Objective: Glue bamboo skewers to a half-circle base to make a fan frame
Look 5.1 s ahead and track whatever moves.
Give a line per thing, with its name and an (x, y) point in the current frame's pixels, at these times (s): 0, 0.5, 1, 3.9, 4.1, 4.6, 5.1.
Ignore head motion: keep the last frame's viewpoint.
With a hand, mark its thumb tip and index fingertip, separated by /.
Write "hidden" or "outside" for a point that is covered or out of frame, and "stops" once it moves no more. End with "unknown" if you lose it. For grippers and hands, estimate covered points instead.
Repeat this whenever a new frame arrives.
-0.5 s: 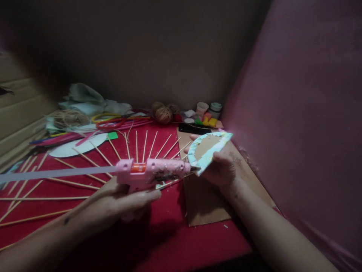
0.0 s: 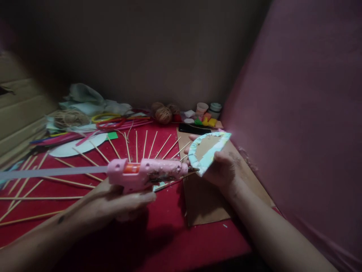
pink hot glue gun: (141, 175) (137, 168) (143, 169) (141, 168) stops
half-circle cardboard cover with pale blue floral paper: (206, 150) (207, 151) (206, 154) (200, 165) (200, 166) (199, 168) (197, 170)
left hand: (155, 194)/(137, 207) (153, 186)/(136, 201) (159, 185)/(144, 201) (157, 180)/(165, 161) (156, 180)/(165, 166) (158, 178)/(166, 153) (156, 179)/(163, 153)
right hand: (216, 154)/(193, 135) (216, 157)/(193, 136) (216, 160)/(191, 137) (214, 172)/(180, 148) (213, 174)/(180, 149) (212, 176)/(186, 155) (209, 178)/(186, 161)

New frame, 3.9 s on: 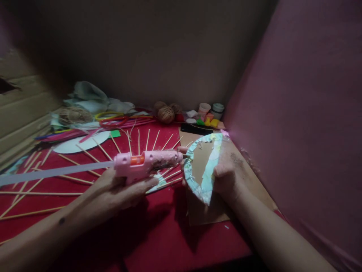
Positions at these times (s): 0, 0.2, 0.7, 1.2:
left hand: (160, 178)/(168, 159) (160, 178)/(168, 165) (161, 176)/(169, 151) (159, 177)/(166, 152)
right hand: (217, 172)/(183, 147) (216, 174)/(182, 148) (215, 175)/(189, 154) (212, 178)/(188, 160)

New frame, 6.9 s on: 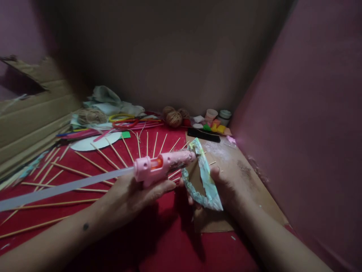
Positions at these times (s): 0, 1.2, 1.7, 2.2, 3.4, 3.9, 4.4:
pink hot glue gun: (161, 166) (163, 182) (164, 183) (165, 184) (158, 172) hidden hidden
half-circle cardboard cover with pale blue floral paper: (201, 178) (203, 166) (202, 164) (202, 168) (203, 174) (202, 165) (204, 166)
left hand: (170, 184)/(174, 174) (179, 198)/(185, 172) unknown
right hand: (215, 166)/(184, 181) (220, 158)/(187, 169) (217, 157)/(191, 158) (216, 161)/(187, 175) (217, 161)/(186, 176) (216, 155)/(185, 171) (218, 156)/(188, 169)

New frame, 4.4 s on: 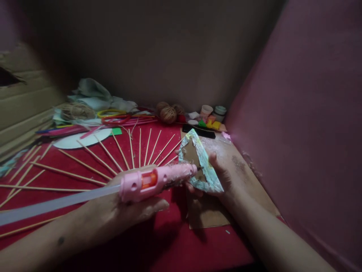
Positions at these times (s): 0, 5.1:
half-circle cardboard cover with pale blue floral paper: (199, 162) (318, 184)
right hand: (212, 151)/(182, 165) (351, 195)/(296, 161)

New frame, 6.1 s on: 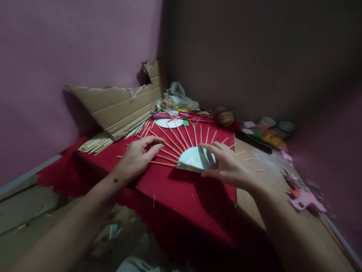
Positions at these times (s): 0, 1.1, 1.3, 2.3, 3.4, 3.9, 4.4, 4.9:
left hand: (164, 144)/(164, 144) (181, 164)/(181, 162) (181, 164)/(181, 163) (182, 166)/(184, 162) (176, 165)/(178, 158) (178, 167)/(178, 165) (179, 167)/(178, 168) (185, 169)/(188, 161)
right hand: (203, 173)/(198, 147) (200, 172)/(195, 151) (205, 173)/(199, 148) (223, 172)/(212, 161) (224, 172)/(220, 171) (223, 172)/(219, 170) (222, 171)/(218, 169) (226, 167)/(221, 166)

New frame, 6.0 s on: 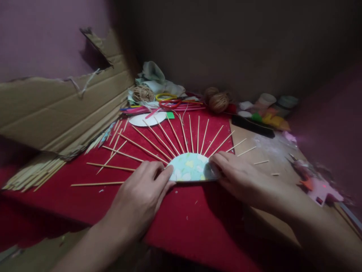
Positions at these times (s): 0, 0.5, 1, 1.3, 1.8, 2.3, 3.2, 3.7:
left hand: (172, 183)/(173, 170) (171, 182)/(176, 168) (178, 180)/(181, 165) (179, 181)/(182, 167) (163, 187)/(175, 174) unknown
right hand: (220, 170)/(218, 175) (233, 189)/(209, 156) (210, 182)/(198, 165) (208, 181)/(199, 166) (234, 156)/(231, 162) (239, 163)/(240, 172) (199, 161)/(192, 156) (161, 163)/(165, 138)

